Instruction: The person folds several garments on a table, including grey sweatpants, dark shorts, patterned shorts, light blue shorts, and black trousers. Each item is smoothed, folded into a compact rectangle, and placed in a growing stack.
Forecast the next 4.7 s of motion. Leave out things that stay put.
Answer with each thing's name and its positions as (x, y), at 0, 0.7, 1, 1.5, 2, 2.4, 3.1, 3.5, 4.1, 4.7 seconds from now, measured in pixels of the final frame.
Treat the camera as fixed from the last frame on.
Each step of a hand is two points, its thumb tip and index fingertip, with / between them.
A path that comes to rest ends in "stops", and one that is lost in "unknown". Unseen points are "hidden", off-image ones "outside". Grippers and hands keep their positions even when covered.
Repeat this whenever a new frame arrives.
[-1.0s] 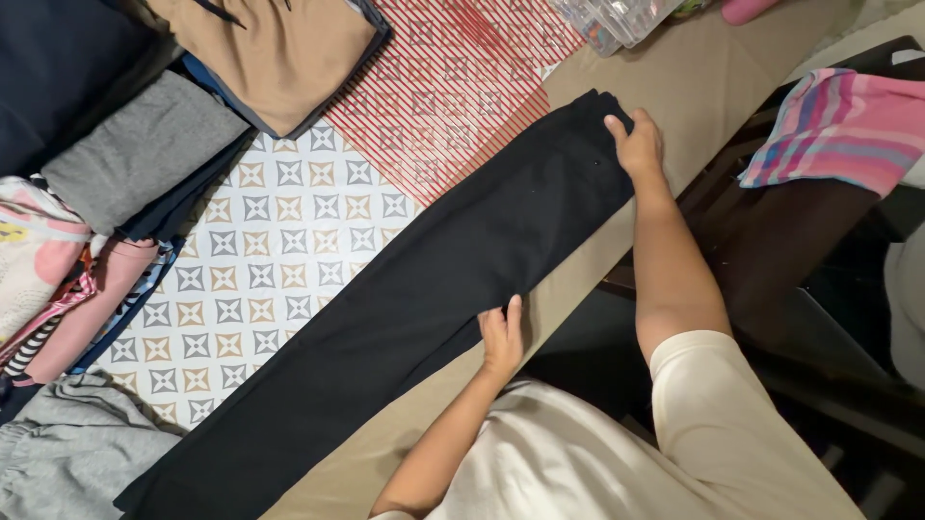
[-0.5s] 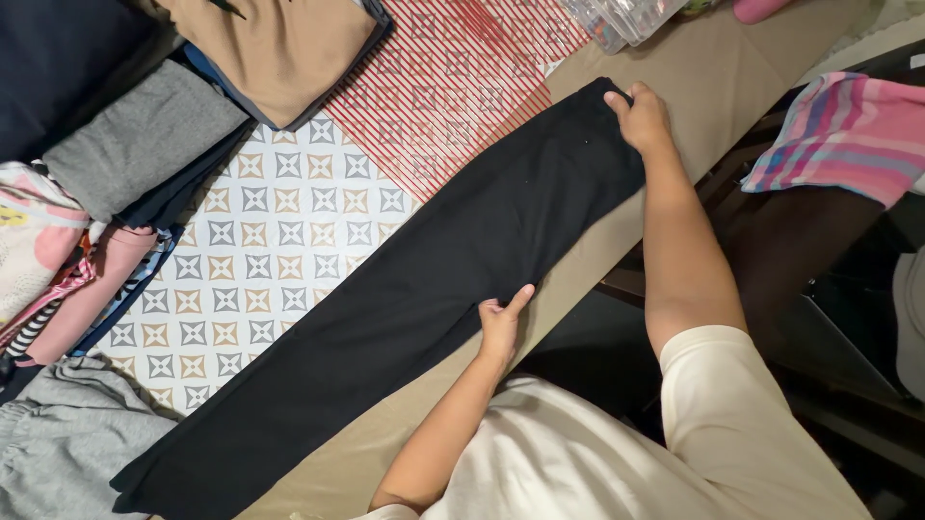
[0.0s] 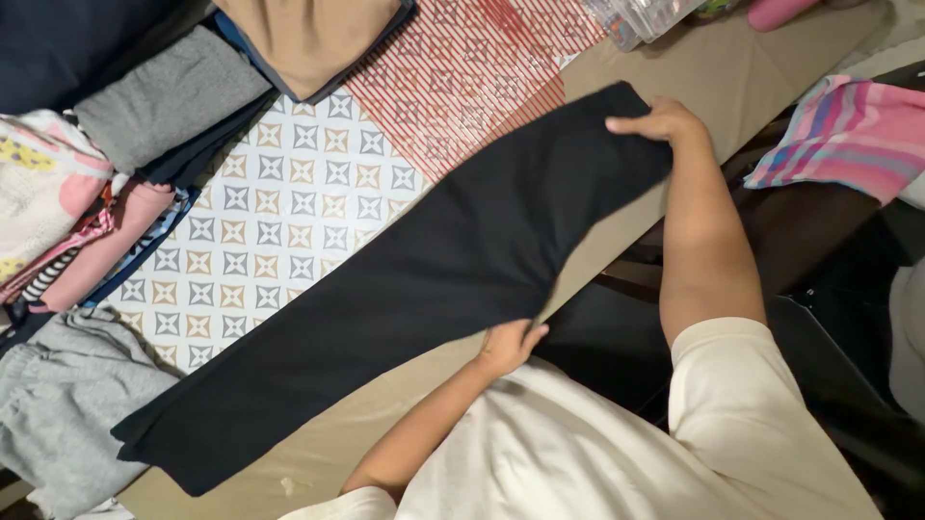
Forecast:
black trousers: (426, 274) (423, 287) (404, 306) (423, 309) (400, 323) (396, 338) (378, 330) (419, 289) (395, 327) (391, 316)
left hand: (539, 327)/(528, 314) (371, 278)/(345, 252) (207, 416)/(185, 417) (164, 480)/(155, 485) (159, 483)/(157, 482) (149, 488)/(148, 486) (98, 506)/(102, 507) (330, 441)/(327, 416) (458, 394)/(452, 353) (530, 337)/(534, 328)
right hand: (613, 127)/(642, 116) (509, 190)/(522, 149) (474, 239)/(471, 216) (335, 334)/(329, 317) (298, 341)/(301, 330) (296, 426)/(280, 396) (518, 314)/(526, 318) (515, 308)/(529, 305) (508, 327)/(511, 308) (580, 216)/(603, 185)

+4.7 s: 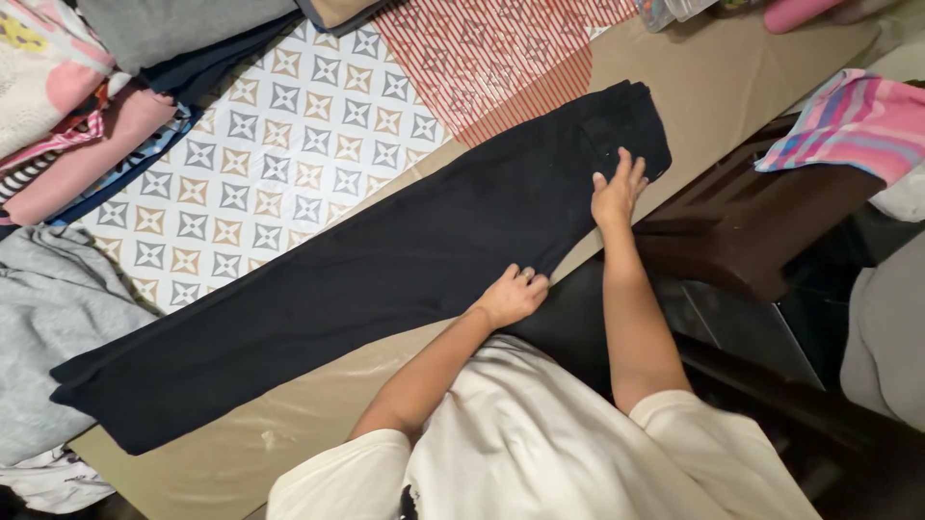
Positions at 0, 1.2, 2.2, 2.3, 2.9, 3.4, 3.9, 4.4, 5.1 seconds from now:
black trousers: (390, 263) (407, 259) (429, 251) (440, 246) (511, 208) (543, 186) (559, 192) (493, 209) (538, 191)
left hand: (535, 292)/(539, 284) (396, 317)/(386, 310) (298, 355)/(275, 350) (346, 337)/(327, 329) (640, 209)/(620, 188) (635, 184)/(642, 159) (455, 269)/(438, 261) (485, 266)/(468, 260) (556, 206)/(563, 163)
right hand: (597, 179)/(625, 149) (528, 240)/(519, 233) (488, 281)/(497, 251) (483, 281)/(496, 256) (535, 273)/(538, 253) (539, 270)/(536, 275) (561, 249)/(580, 238) (482, 240)/(449, 234) (615, 208)/(612, 168)

